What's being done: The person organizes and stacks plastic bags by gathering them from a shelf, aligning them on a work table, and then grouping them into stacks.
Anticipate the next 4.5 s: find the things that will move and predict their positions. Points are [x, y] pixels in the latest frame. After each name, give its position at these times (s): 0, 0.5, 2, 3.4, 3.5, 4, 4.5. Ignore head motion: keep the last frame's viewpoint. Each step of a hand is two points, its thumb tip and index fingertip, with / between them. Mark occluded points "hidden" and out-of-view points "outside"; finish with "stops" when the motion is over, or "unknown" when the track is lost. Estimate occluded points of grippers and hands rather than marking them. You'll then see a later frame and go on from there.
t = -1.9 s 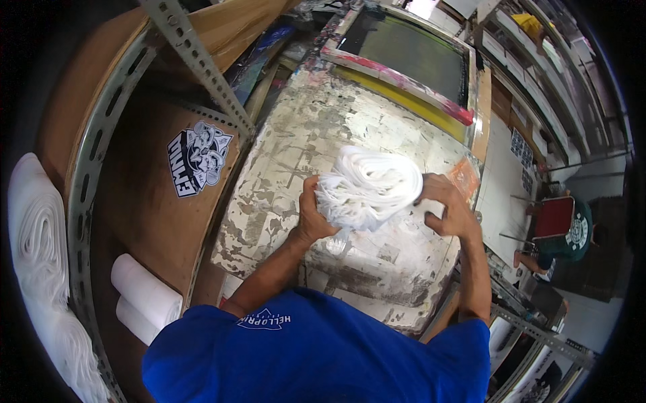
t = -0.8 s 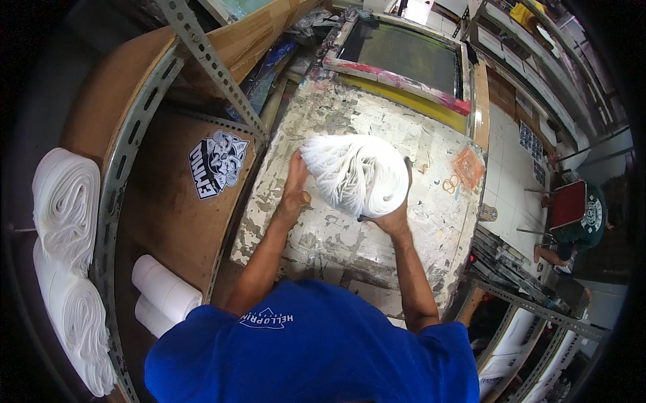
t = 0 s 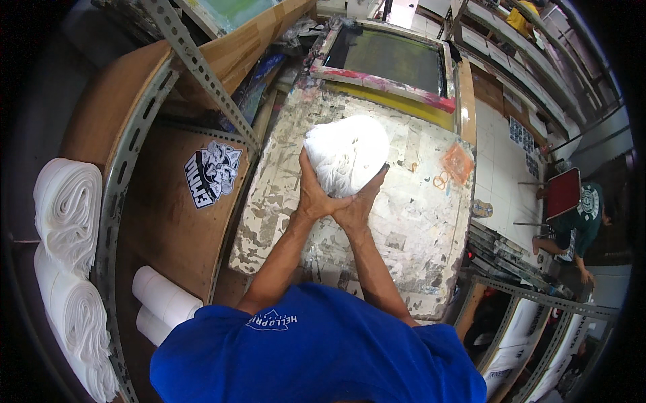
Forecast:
rolled bundle of white plastic bags: [346, 155] [345, 148] [351, 164] [340, 163] [348, 165] [356, 172] [355, 170]
thin orange rubber band: hidden hidden hidden [309, 193] [317, 181] [354, 131] hidden
left hand: [358, 203]/[307, 143] [352, 183]/[322, 141] [348, 202]/[311, 133] [345, 196]/[317, 155] [347, 194]/[320, 156] [346, 201]/[327, 161] [346, 195]/[320, 156]
right hand: [324, 189]/[381, 163] [326, 184]/[377, 162] [335, 133]/[328, 128] [350, 213]/[322, 201] [350, 225]/[343, 211] [388, 155]/[394, 153] [394, 206]/[391, 190]

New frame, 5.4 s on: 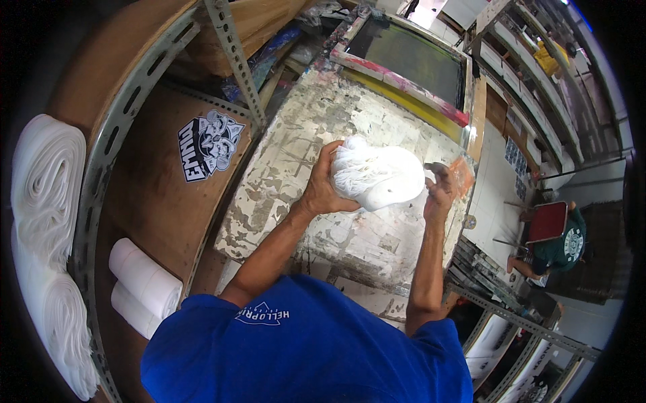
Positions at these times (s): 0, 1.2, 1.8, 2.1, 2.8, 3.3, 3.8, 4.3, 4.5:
rolled bundle of white plastic bags: [378, 175] [291, 263] [196, 357] [159, 343] [151, 298] [164, 335] stops
thin orange rubber band: hidden [251, 277] [161, 383] hidden hidden hidden hidden hidden hidden
left hand: [363, 205]/[345, 145] [253, 322]/[269, 289] outside/[181, 383] [141, 383]/[140, 365] [118, 343]/[112, 337] outside [289, 390]/[288, 385] outside/[326, 402] outside
right hand: [431, 191]/[435, 168] [354, 277]/[344, 258] [352, 322]/[350, 309] [324, 336]/[326, 326] [308, 387]/[314, 379] outside outside outside outside

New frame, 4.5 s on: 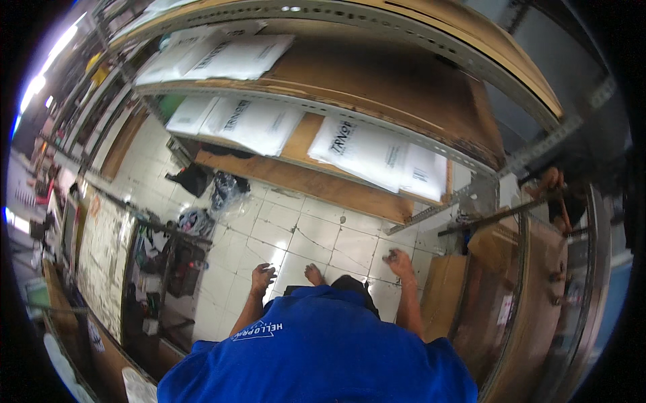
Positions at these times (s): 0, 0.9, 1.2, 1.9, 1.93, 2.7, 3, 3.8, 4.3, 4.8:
stack of printed white plastic bags: [359, 151] [359, 151] [364, 150] [344, 145] [344, 145] [345, 144] [357, 147] [339, 197] [253, 227] [151, 278]
left hand: [273, 271]/[267, 267] [291, 348]/[292, 351] [281, 348]/[281, 350] [264, 338]/[265, 341] [265, 338]/[266, 341] [273, 336]/[274, 340] [268, 328]/[268, 332] [298, 209]/[324, 215] [217, 257]/[217, 246] [148, 317]/[151, 305]
right hand: [382, 258]/[389, 251] [306, 139]/[325, 116] [311, 133]/[326, 111] [325, 132]/[336, 117] [325, 132]/[336, 116] [344, 134]/[352, 123] [383, 132]/[386, 127] [343, 179]/[339, 170] [272, 204]/[268, 182] [142, 246]/[139, 233]

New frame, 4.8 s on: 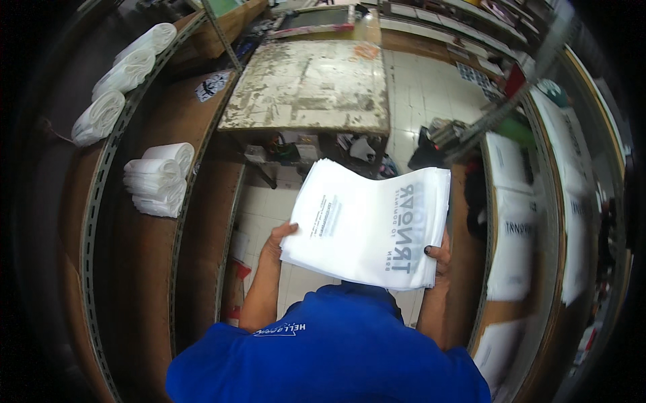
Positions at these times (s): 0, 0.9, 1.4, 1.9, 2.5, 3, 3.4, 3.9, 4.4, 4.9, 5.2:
stack of printed white plastic bags: [365, 226] [300, 61] [300, 71] [302, 69] [294, 39] [293, 34] [287, 28] [287, 24] [292, 28] [296, 37] [298, 39]
left hand: [308, 231]/[318, 215] [269, 77]/[272, 76] [267, 83]/[270, 84] [280, 69]/[280, 69] [266, 48]/[264, 47] [263, 46]/[261, 46] [265, 39]/[262, 33] [262, 32]/[264, 22] [268, 35]/[268, 33] [267, 42]/[261, 37] [269, 51]/[265, 50]
right hand: [430, 249]/[428, 209] [332, 54]/[339, 42] [335, 70]/[342, 68] [327, 66]/[333, 64] [324, 50]/[337, 43] [318, 33]/[336, 24] [316, 30]/[313, 16] [323, 28]/[317, 19] [325, 30]/[321, 21] [326, 47]/[345, 40] [325, 44]/[335, 38]

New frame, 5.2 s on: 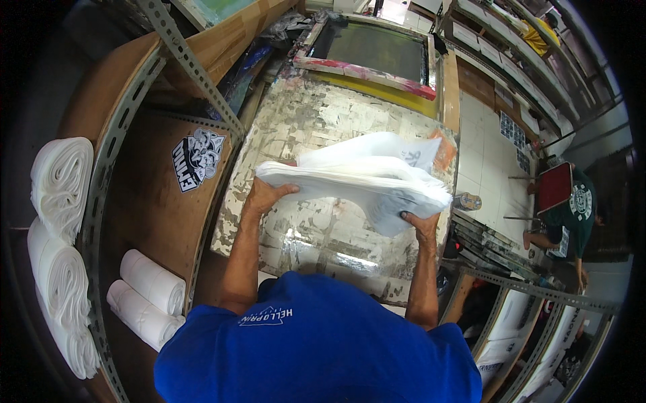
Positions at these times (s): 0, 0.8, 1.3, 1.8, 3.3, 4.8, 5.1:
stack of printed white plastic bags: [358, 179] [297, 201] [292, 215] [317, 207] [342, 169] [366, 146] [358, 143]
left hand: [299, 185]/[290, 170] [258, 199]/[253, 191] [242, 213]/[239, 203] [274, 198]/[270, 193] [287, 177]/[280, 166] [319, 159]/[323, 138] [317, 163]/[320, 142]
right hand: [403, 214]/[419, 187] [341, 215]/[347, 189] [344, 207]/[345, 184] [364, 189]/[378, 178] [388, 206]/[407, 191] [408, 152]/[412, 146] [384, 144]/[409, 128]

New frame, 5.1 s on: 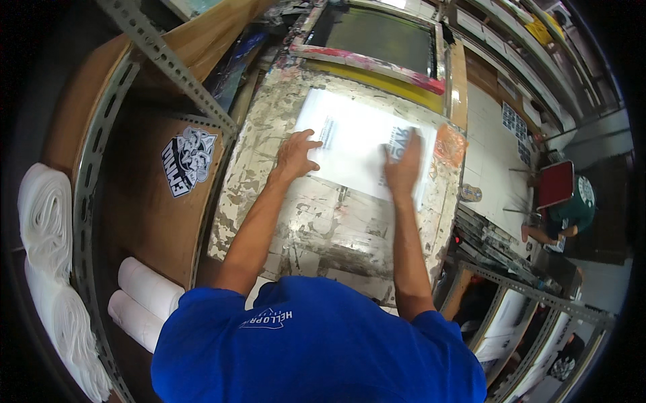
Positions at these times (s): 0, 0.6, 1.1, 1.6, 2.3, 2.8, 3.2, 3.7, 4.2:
stack of printed white plastic bags: [360, 144] [376, 138] stops
left hand: [316, 169]/[320, 145] [319, 162]/[326, 137] [385, 230]/[392, 215] [393, 354]/[403, 350] [396, 330]/[393, 326] [415, 341]/[411, 332] [323, 388]/[317, 385] [333, 391]/[328, 386] [349, 390]/[343, 384]
right hand: [391, 151]/[418, 134] [384, 197]/[400, 181] [418, 346]/[425, 342] [352, 390]/[354, 390] [367, 402]/[368, 402] outside outside outside/[466, 402] outside

